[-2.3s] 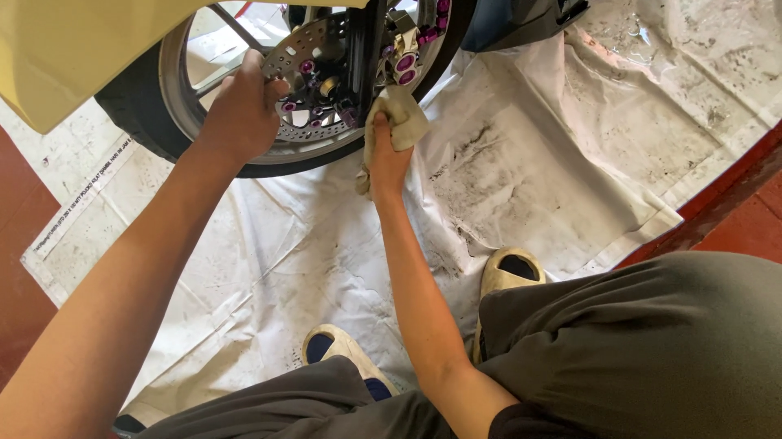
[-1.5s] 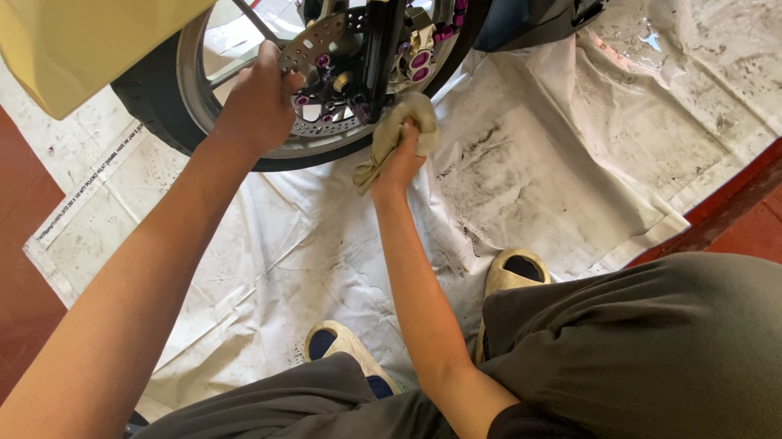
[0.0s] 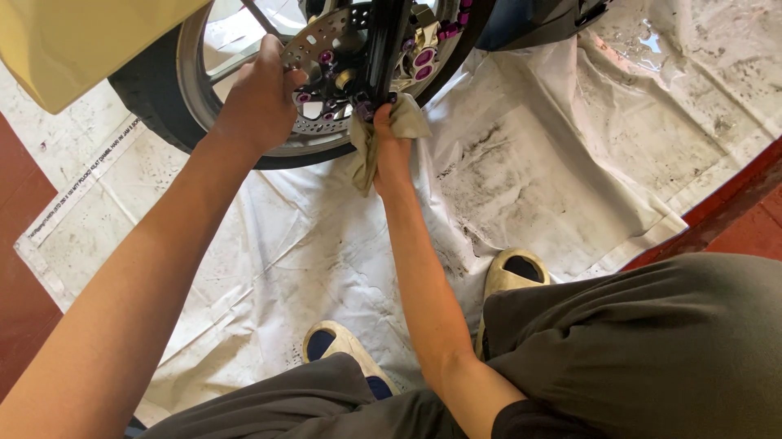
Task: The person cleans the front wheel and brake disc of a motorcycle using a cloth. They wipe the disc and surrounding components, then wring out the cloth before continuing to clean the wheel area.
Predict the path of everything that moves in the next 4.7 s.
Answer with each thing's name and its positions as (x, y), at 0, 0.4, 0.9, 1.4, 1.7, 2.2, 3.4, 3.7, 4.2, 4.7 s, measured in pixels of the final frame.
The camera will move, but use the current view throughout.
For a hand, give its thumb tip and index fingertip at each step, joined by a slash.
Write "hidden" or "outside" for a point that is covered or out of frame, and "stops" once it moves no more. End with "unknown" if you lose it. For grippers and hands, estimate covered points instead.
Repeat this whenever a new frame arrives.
beige cleaning cloth: (384, 132) (347, 156) (352, 155) (360, 149) (374, 153) (434, 89) (377, 137) (358, 154) stops
left hand: (287, 86)/(284, 66) (292, 86)/(284, 67) (290, 89)/(286, 58) (288, 92)/(285, 59) (291, 93)/(288, 59) (288, 93)/(284, 65) (301, 113)/(290, 56) (306, 117)/(303, 84) (299, 110)/(301, 89) (309, 112)/(307, 97)
right hand: (386, 109)/(375, 109) (387, 114)/(357, 122) (382, 111)/(363, 115) (381, 109)/(370, 120) (410, 131)/(391, 126) (418, 89)/(414, 80) (401, 120)/(390, 109) (376, 130)/(362, 125) (363, 137)/(352, 128) (377, 134)/(365, 126)

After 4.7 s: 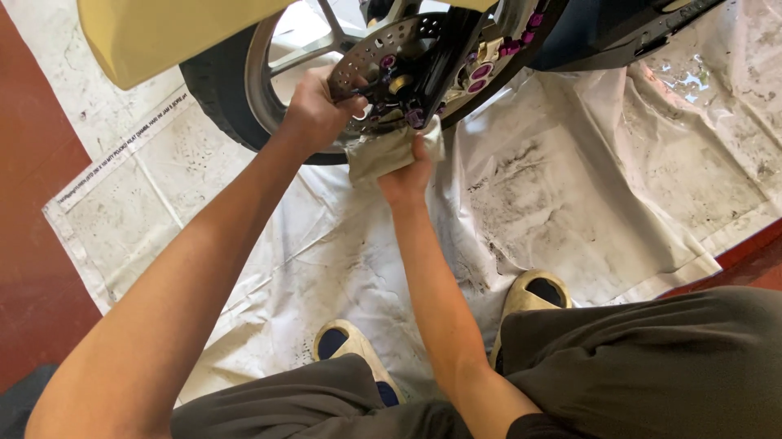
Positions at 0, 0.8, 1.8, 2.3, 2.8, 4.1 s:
beige cleaning cloth: (389, 151) (385, 154) (524, 62) (504, 63) (507, 62) (493, 85)
left hand: (360, 106)/(361, 91) (366, 108)/(362, 89) (646, 379)/(660, 362) unknown
right hand: (413, 135)/(403, 126) (425, 126)/(409, 128) (538, 34)/(523, 29) (536, 11)/outside (536, 18)/(542, 5) (529, 46)/(509, 45)

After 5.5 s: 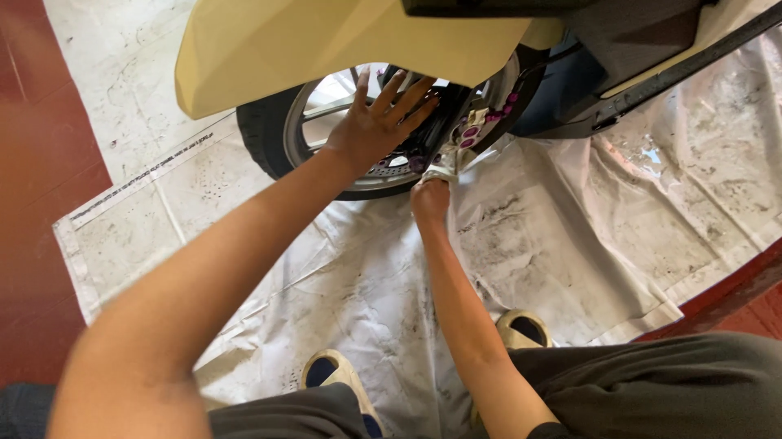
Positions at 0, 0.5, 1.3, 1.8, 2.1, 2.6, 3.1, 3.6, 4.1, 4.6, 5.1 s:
beige cleaning cloth: (441, 168) (367, 197) (367, 214) (489, 118) (490, 130) (521, 96) (544, 90) (527, 140) (487, 126) (507, 115) (411, 192)
left hand: (386, 126)/(431, 95) (395, 112)/(433, 91) (392, 113)/(432, 88) (391, 118)/(425, 89) (379, 126)/(427, 87) (385, 129)/(429, 87) (393, 145)/(424, 85) (408, 145)/(430, 90) (414, 141)/(439, 83) (413, 139)/(440, 79) (411, 143)/(433, 76)
right hand: (421, 185)/(422, 186) (366, 192)/(363, 198) (378, 202)/(369, 197) (427, 103)/(482, 81) (438, 114)/(469, 109) (460, 91)/(488, 82) (488, 77)/(514, 61) (498, 124)/(525, 115) (474, 124)/(487, 110) (463, 143)/(469, 122) (396, 205)/(402, 191)

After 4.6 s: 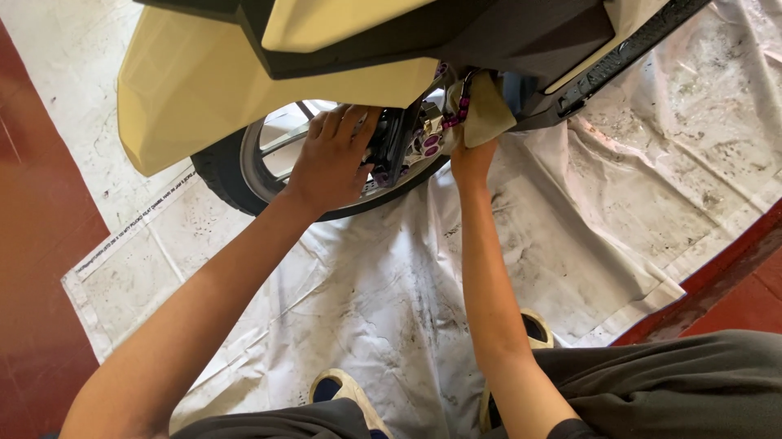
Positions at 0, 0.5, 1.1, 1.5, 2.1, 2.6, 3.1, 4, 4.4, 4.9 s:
beige cleaning cloth: (484, 113) (393, 211) (328, 133) (305, 191) (392, 224) (466, 118) (414, 179) (331, 224) (309, 130) (304, 152)
left hand: (371, 167)/(380, 106) (368, 173)/(371, 104) (293, 209)/(306, 203) (289, 248)/(283, 244) (307, 171)/(310, 138) (307, 157)/(310, 137) (311, 160)/(308, 136) (295, 163)/(302, 136) (308, 171)/(301, 166) (292, 227)/(298, 226)
right hand: (442, 150)/(445, 127) (379, 228)/(386, 210) (306, 124)/(326, 105) (303, 209)/(309, 191) (405, 215)/(406, 212) (450, 153)/(468, 120) (404, 198)/(401, 192) (318, 227)/(346, 206) (294, 108)/(291, 124) (281, 177)/(283, 168)

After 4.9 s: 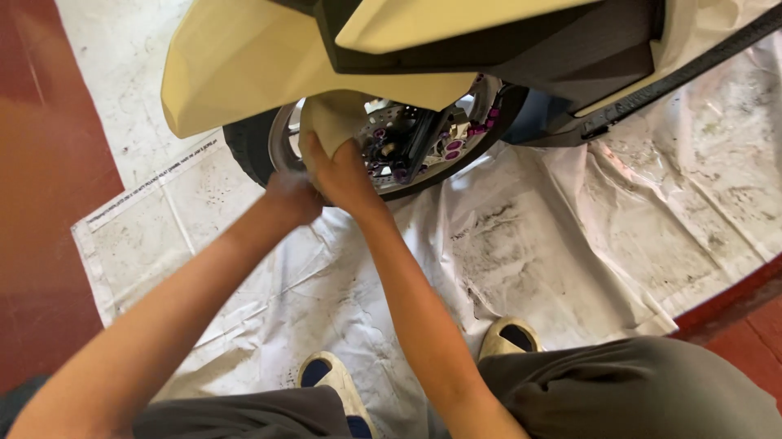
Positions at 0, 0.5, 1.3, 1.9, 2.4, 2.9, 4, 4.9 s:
beige cleaning cloth: (332, 118) (310, 198) (495, 147) (426, 180) (323, 207) (367, 133) (366, 203) (482, 163)
left hand: (304, 194)/(309, 195) (332, 156)/(325, 152) (362, 131)/(371, 118) (362, 128)/(371, 96) (381, 122)/(377, 100) (293, 142)/(306, 159) (352, 135)/(342, 123) (349, 131)/(348, 131)
right hand: (308, 138)/(309, 132) (302, 195)/(307, 199) (474, 175)/(472, 156) (400, 195)/(399, 199) (332, 204)/(327, 203) (362, 121)/(384, 110) (368, 219)/(364, 213) (513, 176)/(509, 169)

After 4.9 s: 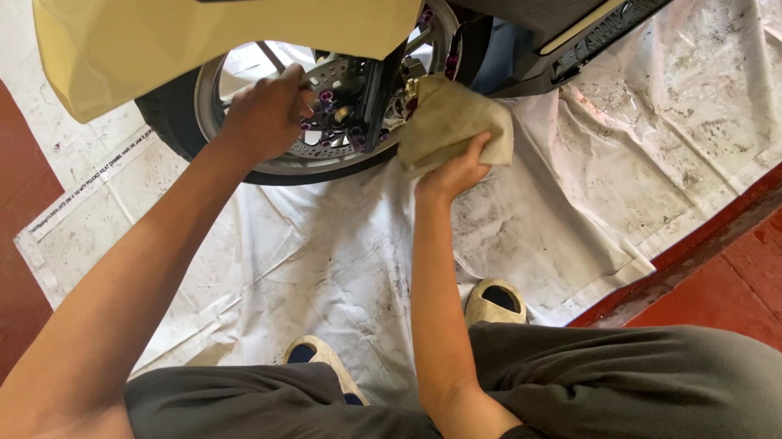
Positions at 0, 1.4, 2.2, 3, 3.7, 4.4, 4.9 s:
beige cleaning cloth: (452, 122) (401, 148) (300, 151) (264, 71) (278, 245) (346, 203) (321, 219)
left hand: (304, 97)/(303, 97) (282, 54)/(290, 55) (293, 52)/(289, 53) (271, 154)/(277, 153) (165, 111)/(284, 147) (304, 207)/(314, 186) (323, 244)/(324, 233)
right hand: (486, 133)/(481, 127) (382, 156)/(378, 141) (310, 146)/(309, 129) (269, 77)/(272, 49) (307, 245)/(269, 232) (368, 205)/(362, 184) (360, 177)/(346, 174)

